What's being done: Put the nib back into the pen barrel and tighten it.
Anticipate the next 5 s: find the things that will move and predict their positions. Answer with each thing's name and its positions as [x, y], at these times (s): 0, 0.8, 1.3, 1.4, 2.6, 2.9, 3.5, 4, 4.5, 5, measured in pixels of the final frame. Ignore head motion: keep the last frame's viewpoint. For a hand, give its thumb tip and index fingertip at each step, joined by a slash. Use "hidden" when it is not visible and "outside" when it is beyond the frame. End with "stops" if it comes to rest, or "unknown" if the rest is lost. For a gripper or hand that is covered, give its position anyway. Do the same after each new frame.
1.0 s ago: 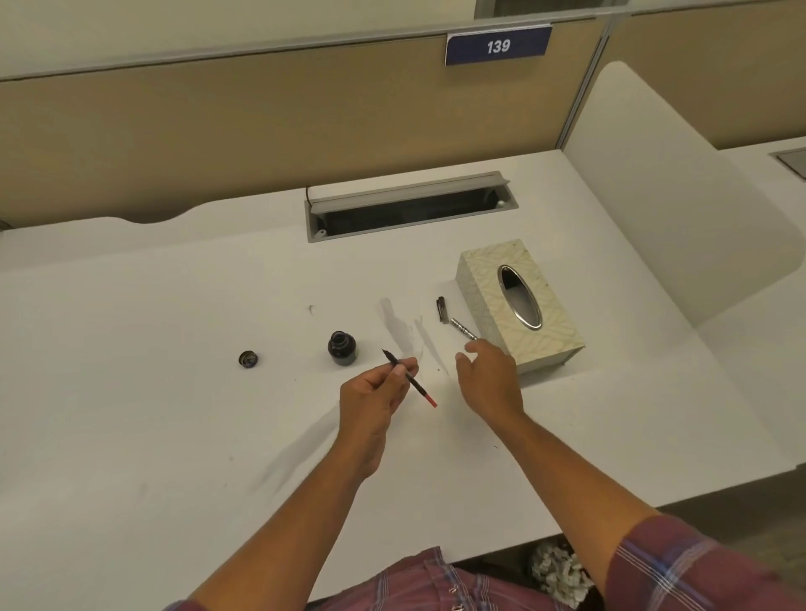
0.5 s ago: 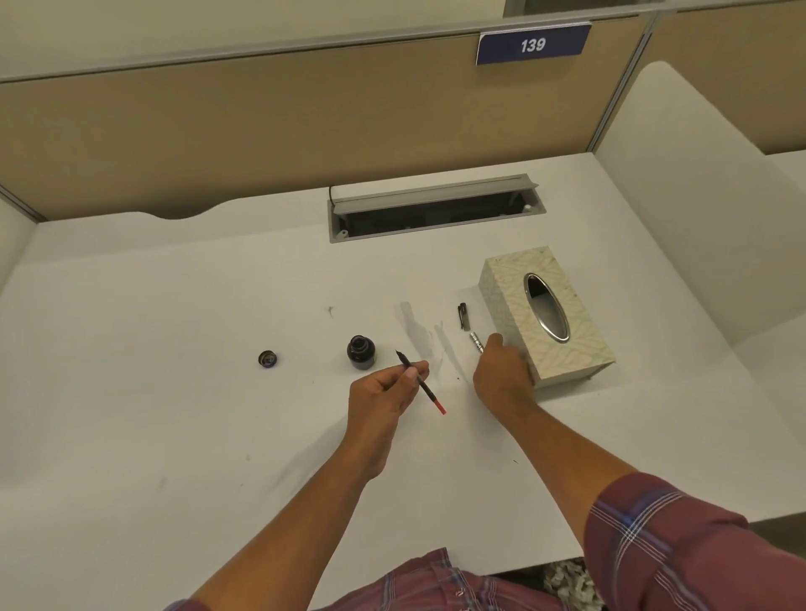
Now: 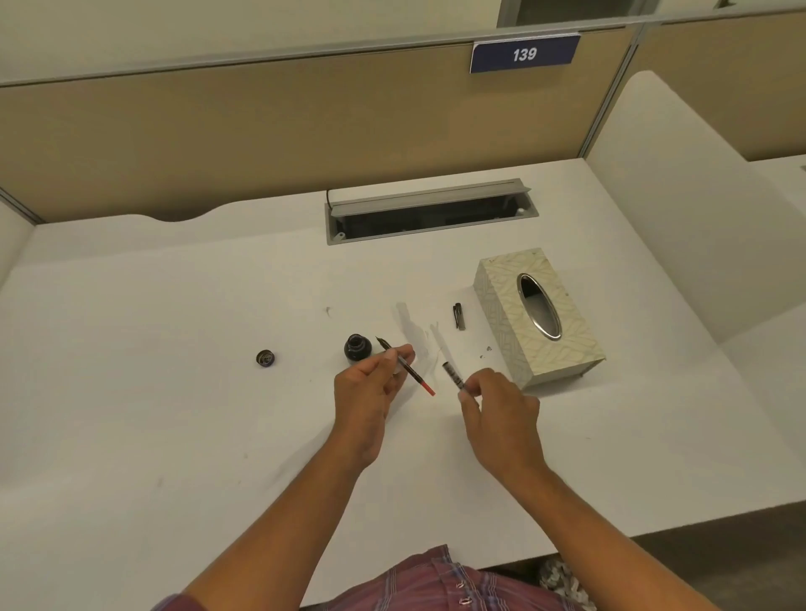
black pen nib section with red-tipped converter: [401, 360] [400, 370] [401, 367] [401, 366] [403, 359] [403, 359] [402, 360] [401, 360] [401, 366] [421, 339]
silver patterned pen barrel: [457, 379] [440, 414] [431, 404] [429, 402] [426, 391] [432, 398] [425, 392] [427, 400] [417, 400] [431, 365]
left hand: [391, 357]/[408, 352] [393, 370]/[409, 364] [404, 380]/[421, 374] [403, 380]/[421, 373] [406, 372]/[424, 366] [406, 372]/[425, 365] [403, 372]/[424, 364] [402, 373]/[422, 365] [402, 380]/[424, 379] [387, 401]/[397, 381]
right hand: [465, 395]/[466, 397] [447, 422]/[449, 424] [437, 419]/[441, 420] [441, 414]/[437, 421] [431, 400]/[435, 404] [425, 401]/[434, 400] [434, 398]/[428, 408] [425, 407]/[429, 406] [428, 410]/[417, 426] [436, 377]/[436, 383]

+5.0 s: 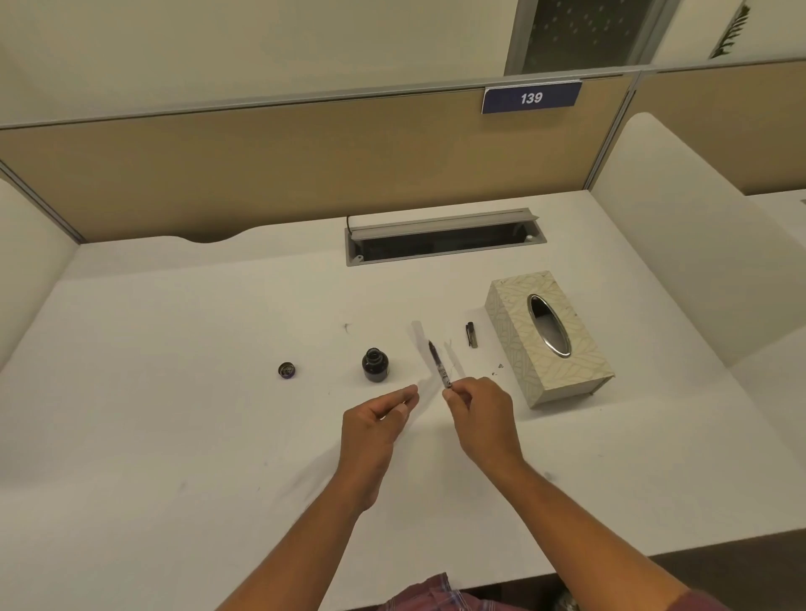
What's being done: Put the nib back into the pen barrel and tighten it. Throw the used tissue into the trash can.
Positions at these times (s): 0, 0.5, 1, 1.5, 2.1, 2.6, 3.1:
small crumpled white tissue: hidden hidden hidden [377, 410] [423, 450] [513, 502] outside
left hand: [403, 410]/[413, 389] [381, 423]/[392, 402] [379, 419]/[390, 397] [386, 409]/[367, 355] [428, 458]/[437, 427] [521, 502]/[519, 508] outside
right hand: [450, 388]/[449, 394] [449, 384]/[452, 388] [448, 386]/[456, 393] [425, 380]/[422, 375] [423, 446]/[429, 454] [524, 502]/[525, 486] outside

